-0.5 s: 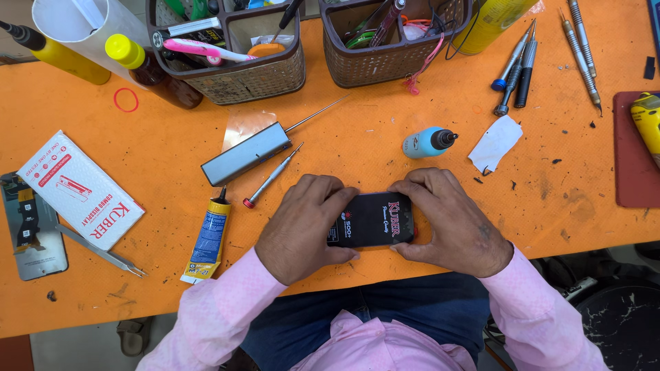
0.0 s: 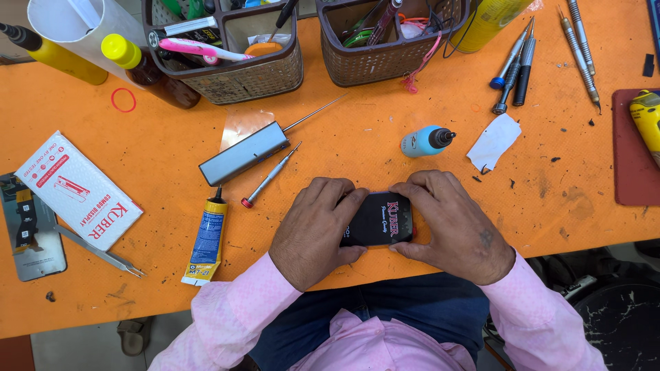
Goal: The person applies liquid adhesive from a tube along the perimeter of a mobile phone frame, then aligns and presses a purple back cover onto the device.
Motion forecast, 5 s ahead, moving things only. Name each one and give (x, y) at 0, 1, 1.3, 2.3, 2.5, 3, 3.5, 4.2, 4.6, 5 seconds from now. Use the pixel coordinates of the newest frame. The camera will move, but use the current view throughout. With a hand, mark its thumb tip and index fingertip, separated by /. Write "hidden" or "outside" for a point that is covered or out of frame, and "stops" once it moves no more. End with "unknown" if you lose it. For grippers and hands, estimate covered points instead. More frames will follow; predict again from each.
black Kuber replacement phone display: (369, 218) (372, 229) (331, 241) (284, 232) (346, 222) (381, 223) (382, 221) (375, 221) stops
left hand: (359, 255)/(363, 192) (356, 262)/(361, 194) (329, 280)/(325, 197) (232, 266)/(194, 217) (269, 281)/(224, 221) (341, 264)/(331, 186) (337, 258)/(327, 182) stops
right hand: (396, 250)/(395, 188) (416, 286)/(443, 182) (399, 277)/(423, 186) (291, 269)/(281, 193) (319, 266)/(320, 190) (352, 267)/(350, 192) (363, 249)/(348, 199) stops

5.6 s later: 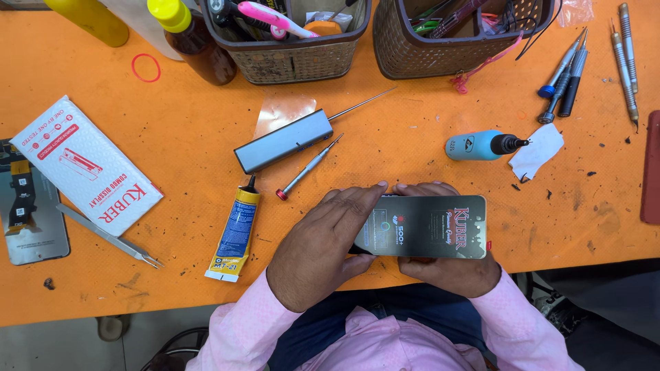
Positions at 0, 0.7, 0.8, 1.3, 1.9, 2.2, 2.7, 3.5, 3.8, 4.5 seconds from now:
black Kuber replacement phone display: (418, 227) (420, 232) (415, 232) (404, 233) (375, 229) (340, 228) (319, 227) (243, 231) (233, 235) (247, 235)
yellow and blue adhesive tube: (235, 232) (235, 232) (235, 232) (169, 210) (76, 252) stops
gray rectangular rotary tool with long needle: (284, 141) (284, 141) (284, 141) (284, 141) (275, 125) (270, 120) stops
silver screwdriver with red cap: (308, 168) (308, 168) (308, 168) (308, 168) (276, 153) (258, 153) stops
flat metal pry strip: hidden hidden hidden (220, 238) (223, 218) (224, 206) (214, 200) (199, 191) stops
left hand: (371, 262)/(381, 185) (373, 281)/(364, 192) (348, 275)/(318, 195) (199, 204)/(158, 172) (238, 167)/(213, 120) (222, 242)/(217, 226) (262, 212)/(276, 189) (170, 214)/(174, 190) (164, 220)/(158, 196) (198, 244)/(175, 236)
right hand: (399, 252)/(397, 194) (389, 269)/(399, 191) (384, 270)/(395, 192) (373, 271)/(383, 192) (351, 273)/(362, 189) (322, 268)/(328, 194) (309, 271)/(308, 190) (268, 265)/(245, 190) (262, 263)/(239, 193) (280, 279)/(268, 215)

